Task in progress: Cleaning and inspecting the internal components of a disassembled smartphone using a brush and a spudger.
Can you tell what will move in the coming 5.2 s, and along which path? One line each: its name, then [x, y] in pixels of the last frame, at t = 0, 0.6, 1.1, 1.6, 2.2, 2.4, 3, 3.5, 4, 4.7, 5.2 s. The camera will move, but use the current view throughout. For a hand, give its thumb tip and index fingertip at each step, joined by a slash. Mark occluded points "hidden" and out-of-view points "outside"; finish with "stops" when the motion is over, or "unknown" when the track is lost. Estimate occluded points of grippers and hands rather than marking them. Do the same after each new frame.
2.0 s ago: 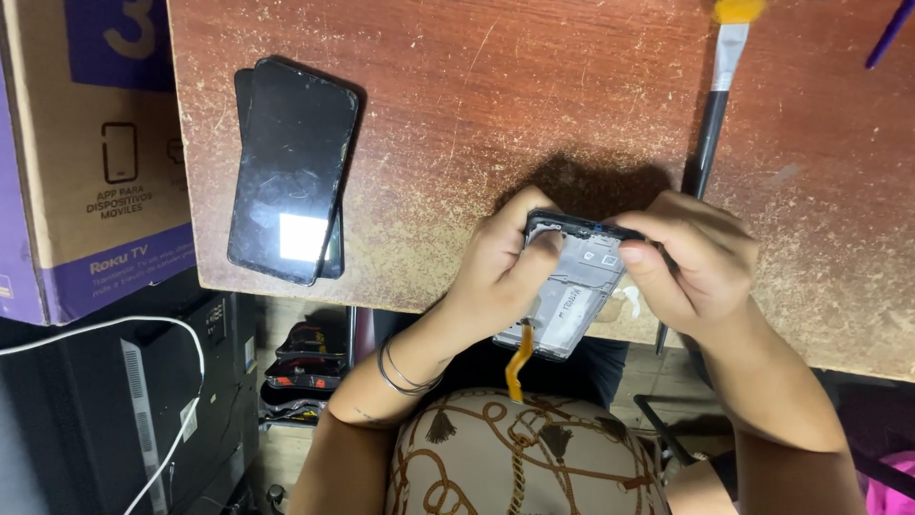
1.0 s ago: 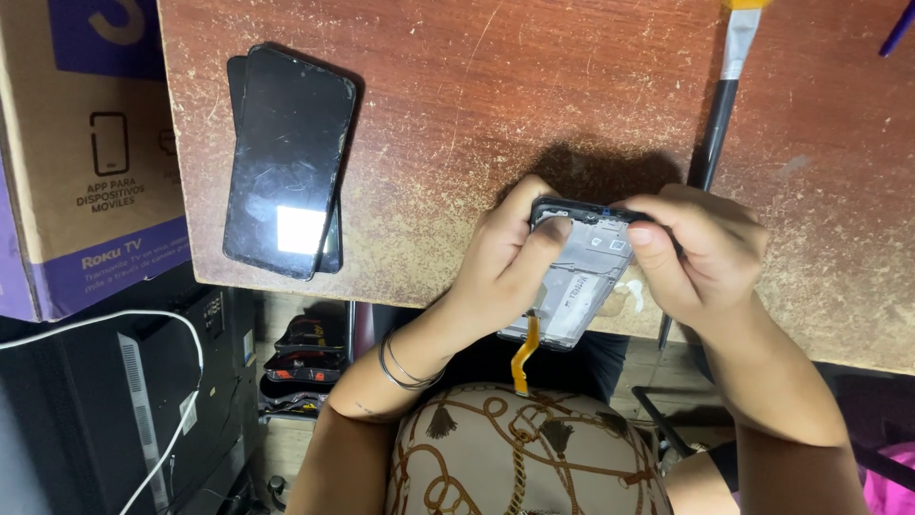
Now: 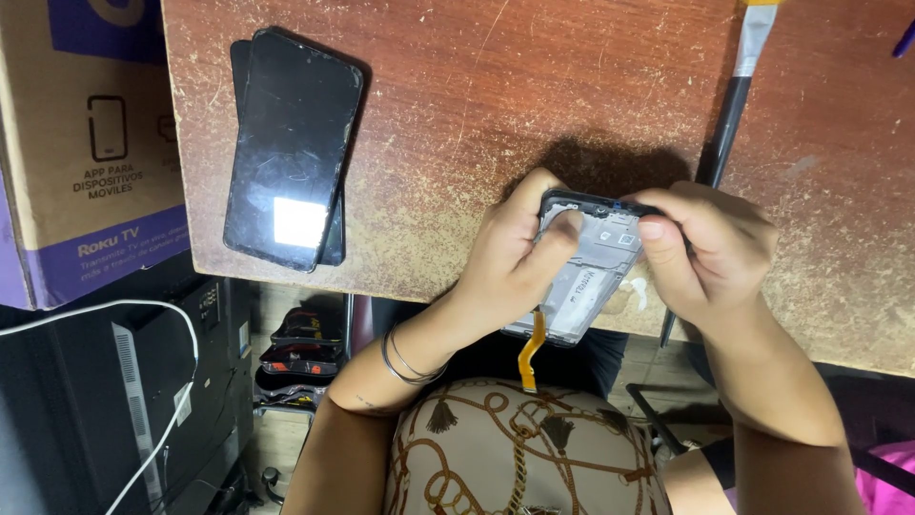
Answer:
phone screen assembly with orange flex cable: [575, 267] [573, 270] [581, 267] [602, 255] [594, 243] [583, 239] [587, 247] [585, 248] [589, 249] [577, 242] [573, 246]
black-handled brush with yellow bristles: [718, 150] [718, 150] [718, 150] [718, 150] [799, 227] [867, 223] [853, 263] [833, 264] [833, 279] [834, 336] [870, 355]
left hand: [573, 220]/[563, 225] [566, 218]/[560, 225] [576, 222]/[582, 220] [571, 227]/[603, 174] [559, 237]/[612, 184] [542, 226]/[593, 172] [566, 250]/[625, 186] [565, 237]/[621, 206] [568, 230]/[634, 204] [526, 206]/[614, 203] [511, 212]/[628, 201]
right hand: [643, 220]/[633, 198] [639, 221]/[630, 200] [662, 222]/[641, 210] [694, 139]/[749, 108] [793, 227]/[809, 174] [826, 268]/[839, 201] [798, 261]/[779, 250] [754, 249]/[743, 232] [755, 272]/[733, 246] [741, 299]/[704, 273] [777, 305]/[743, 277]

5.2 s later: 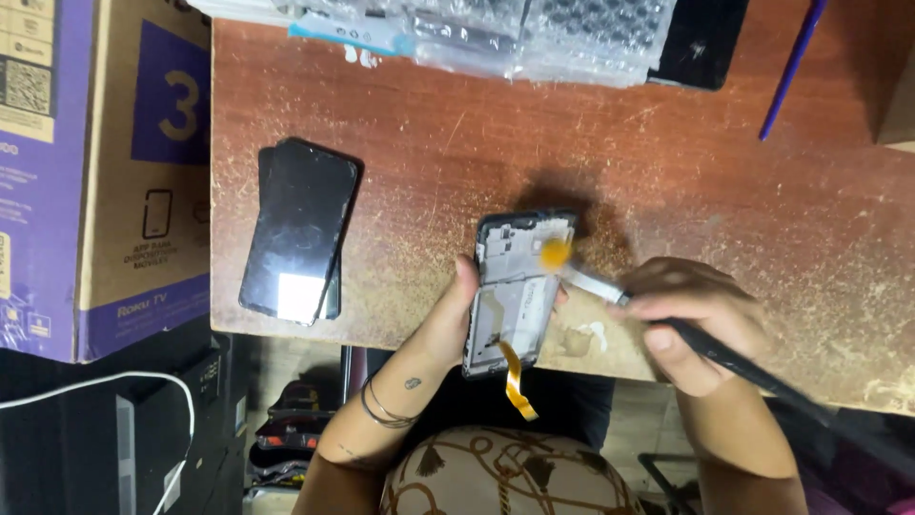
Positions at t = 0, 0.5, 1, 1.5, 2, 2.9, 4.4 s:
phone screen assembly with orange flex cable: [516, 290] [522, 288] [517, 283] [517, 281] [499, 269] [484, 262] [498, 267]
black-handled brush with yellow bristles: [719, 353] [673, 375] [660, 368] [656, 373] [683, 368] [666, 365] [618, 363]
left hand: [462, 264]/[561, 255] [488, 252]/[545, 243] [461, 258]/[559, 248] [454, 247]/[561, 248] [435, 255]/[538, 232] [414, 248]/[520, 219] [426, 253]/[535, 232]
right hand: [662, 324]/[639, 306] [600, 362]/[577, 338] [594, 352]/[576, 342] [579, 349]/[572, 344] [607, 332]/[596, 347] [594, 341]/[584, 358] [553, 348]/[536, 340]

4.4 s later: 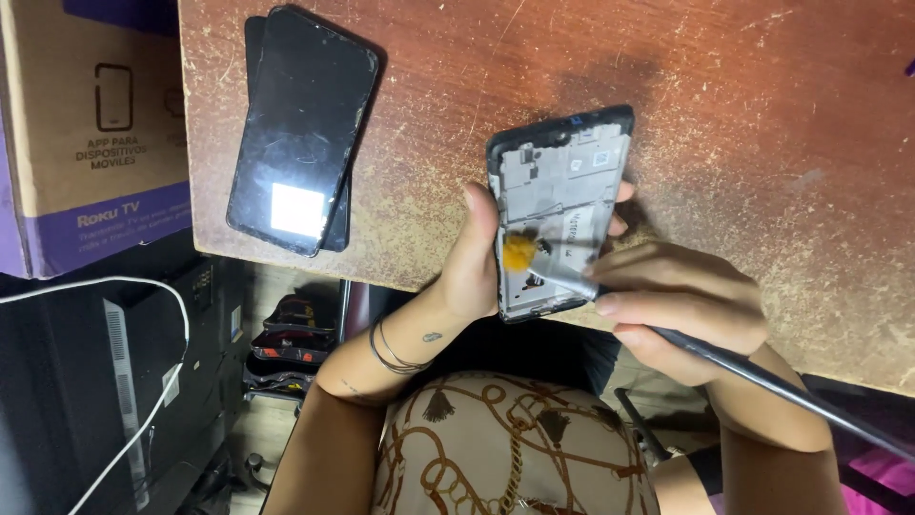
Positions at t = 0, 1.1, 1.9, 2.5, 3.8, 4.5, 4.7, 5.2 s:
phone screen assembly with orange flex cable: [558, 213] [574, 219] [545, 199] [517, 193] [634, 135] [560, 195] [515, 180] [470, 166]
black-handled brush with yellow bristles: [701, 351] [738, 360] [705, 368] [766, 349] [845, 297] [798, 324] [823, 321] [784, 395]
left hand: [470, 188]/[608, 172] [502, 208]/[603, 193] [455, 170]/[589, 152] [422, 167]/[568, 131] [540, 271]/[525, 214] [564, 218]/[527, 144] [521, 206]/[463, 152] [462, 185]/[395, 146]
right hand: [618, 323]/[597, 310] [654, 310]/[658, 308] [622, 340]/[603, 338] [688, 276]/[669, 299] [710, 256]/[726, 205] [660, 255]/[670, 217] [726, 248]/[717, 206] [695, 346]/[651, 329]

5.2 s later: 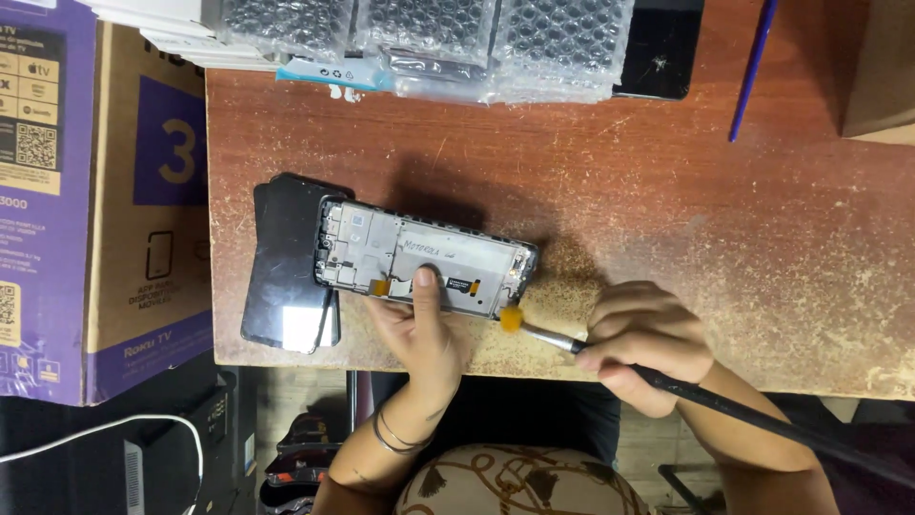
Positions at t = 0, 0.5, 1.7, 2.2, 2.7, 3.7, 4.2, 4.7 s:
phone screen assembly with orange flex cable: [425, 259] [443, 256] [521, 277] [510, 320] [508, 295] [509, 296] [506, 299] [500, 301]
black-handled brush with yellow bristles: [686, 391] [671, 369] [678, 398] [693, 388] [647, 420] [654, 429] [686, 370] [710, 346]
left hand: [420, 273]/[367, 253] [414, 254]/[396, 228] [489, 287]/[518, 228] [494, 338]/[513, 226] [478, 280]/[554, 242] [472, 278]/[546, 265] [462, 283]/[519, 257] [450, 281]/[537, 245]
right hand: [609, 364]/[581, 359] [599, 327]/[591, 318] [602, 413]/[572, 388] [629, 385]/[608, 369] [559, 433]/[542, 397] [580, 399]/[550, 389] [573, 327]/[647, 365] [656, 294]/[636, 299]

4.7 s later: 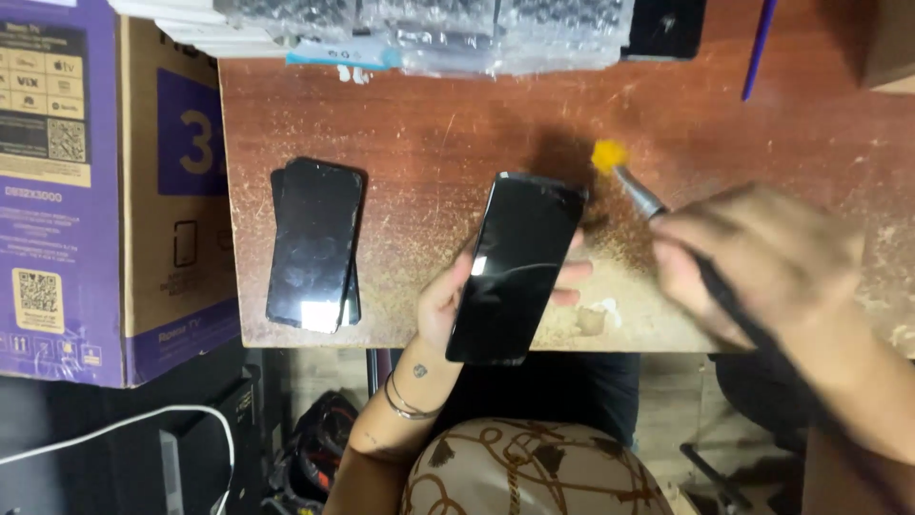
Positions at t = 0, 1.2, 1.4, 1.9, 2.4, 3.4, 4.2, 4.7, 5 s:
phone screen assembly with orange flex cable: [516, 269] [511, 274] [511, 261] [510, 270] [508, 275] [553, 282] [655, 285] [721, 280] [728, 282]
black-handled brush with yellow bristles: [726, 300] [689, 338] [648, 417] [658, 390] [680, 331] [672, 232] [660, 222] stops
left hand: [468, 250]/[551, 214] [467, 253]/[554, 222] [466, 244]/[556, 223] [466, 252]/[549, 223] [468, 259]/[543, 227] [570, 356]/[520, 274] [662, 334]/[635, 267] [643, 329]/[636, 285] [651, 334]/[645, 306]
right hand: [671, 253]/[651, 259] [639, 284]/[645, 274] [576, 377]/[582, 377] [601, 317]/[613, 318] [623, 261]/[616, 281] [600, 207]/[606, 178] [717, 357]/[636, 211] [829, 283]/[660, 186] [820, 272]/[650, 185]

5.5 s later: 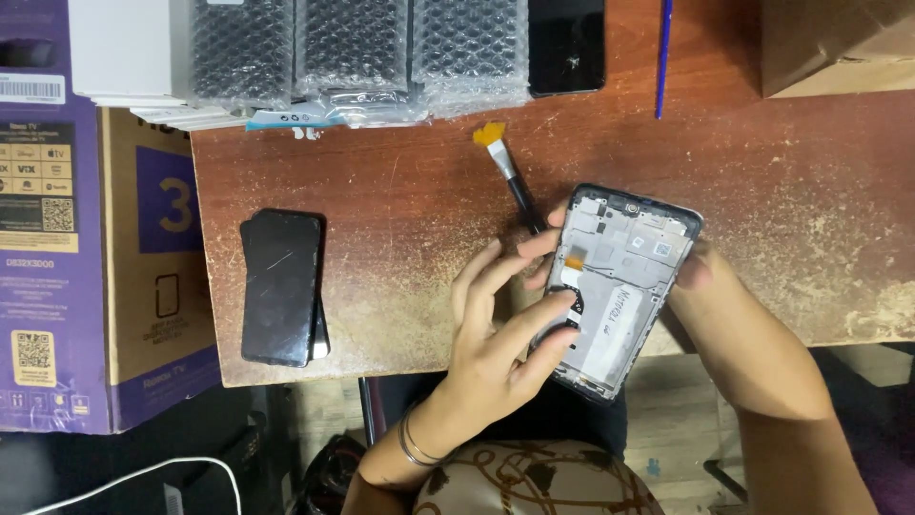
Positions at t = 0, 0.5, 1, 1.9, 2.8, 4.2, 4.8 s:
phone screen assembly with orange flex cable: [615, 290] [617, 290] [628, 291] [625, 284] [603, 261] [439, 277] [255, 285]
left hand: [571, 331]/[565, 300] [569, 321]/[565, 278] [570, 316]/[562, 282] [562, 311]/[562, 271] [579, 324]/[569, 265] [417, 284]/[422, 254] [239, 262]/[224, 241]
right hand: [648, 218]/[553, 178] [617, 233]/[554, 204] [614, 248]/[550, 218] [628, 269]/[566, 232] [644, 266]/[545, 197] [577, 322]/[550, 212] [550, 251]/[541, 185]

